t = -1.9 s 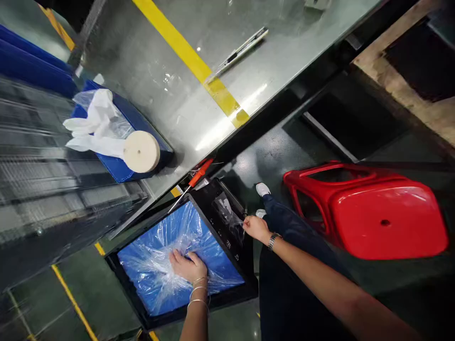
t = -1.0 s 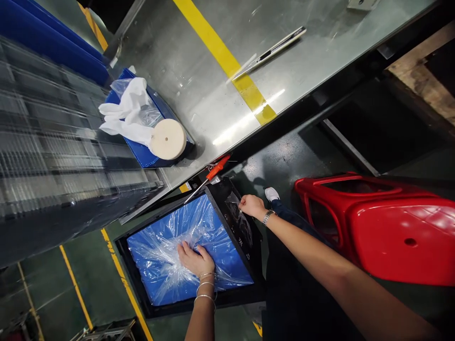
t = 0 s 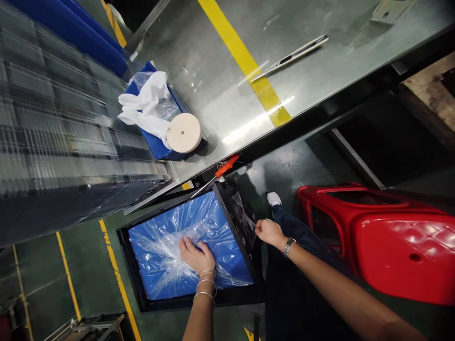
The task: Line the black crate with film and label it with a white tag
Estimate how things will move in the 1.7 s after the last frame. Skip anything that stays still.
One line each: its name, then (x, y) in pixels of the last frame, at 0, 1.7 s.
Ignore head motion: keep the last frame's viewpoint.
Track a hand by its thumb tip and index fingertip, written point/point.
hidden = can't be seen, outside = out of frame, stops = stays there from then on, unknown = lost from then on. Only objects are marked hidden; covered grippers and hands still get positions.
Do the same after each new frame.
right hand: (259, 229)/(258, 232) (251, 206)/(255, 210)

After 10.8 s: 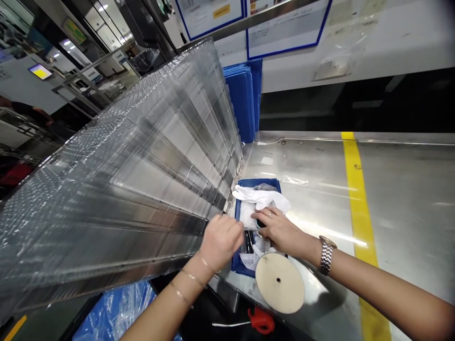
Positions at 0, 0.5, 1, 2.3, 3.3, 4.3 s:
clear adhesive label pouch: hidden hidden hidden (222, 269) outside outside
white adhesive backing strip: hidden hidden hidden (213, 302) outside outside
left hand: (242, 231)/(241, 233) (258, 250)/(253, 253) unknown
right hand: (263, 236)/(265, 240) (267, 238)/(266, 241) (268, 237)/(264, 241) (253, 233)/(254, 234) outside outside

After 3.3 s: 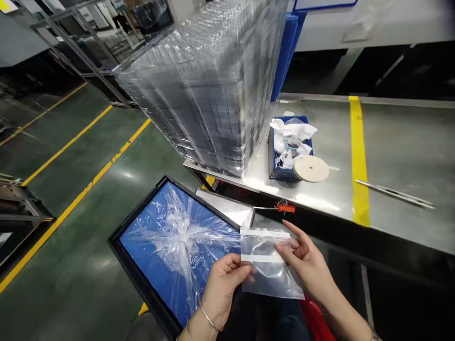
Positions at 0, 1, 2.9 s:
clear adhesive label pouch: (269, 264) (308, 313) (288, 303)
white adhesive backing strip: (262, 259) (359, 324) hidden
left hand: (253, 264)/(250, 263) (291, 303)/(284, 314) (275, 307)/(270, 318)
right hand: (279, 243)/(283, 222) (360, 293)/(357, 294) (342, 272)/(338, 272)

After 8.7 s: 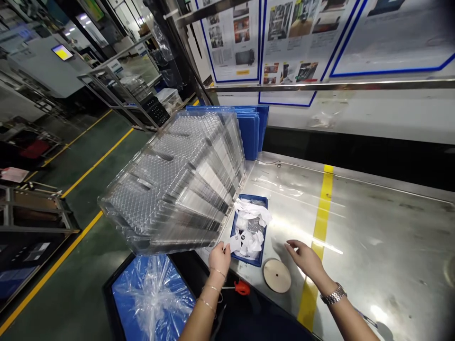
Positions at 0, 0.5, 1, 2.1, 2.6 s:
white paper tag: (234, 243) (220, 256) hidden (246, 252) (243, 259)
left hand: (227, 245)/(227, 250) (214, 258)/(216, 260) unknown
right hand: (286, 243)/(286, 243) (263, 244)/(262, 248) (263, 249)/(260, 250) (247, 246)/(250, 248) (251, 253)/(253, 255)

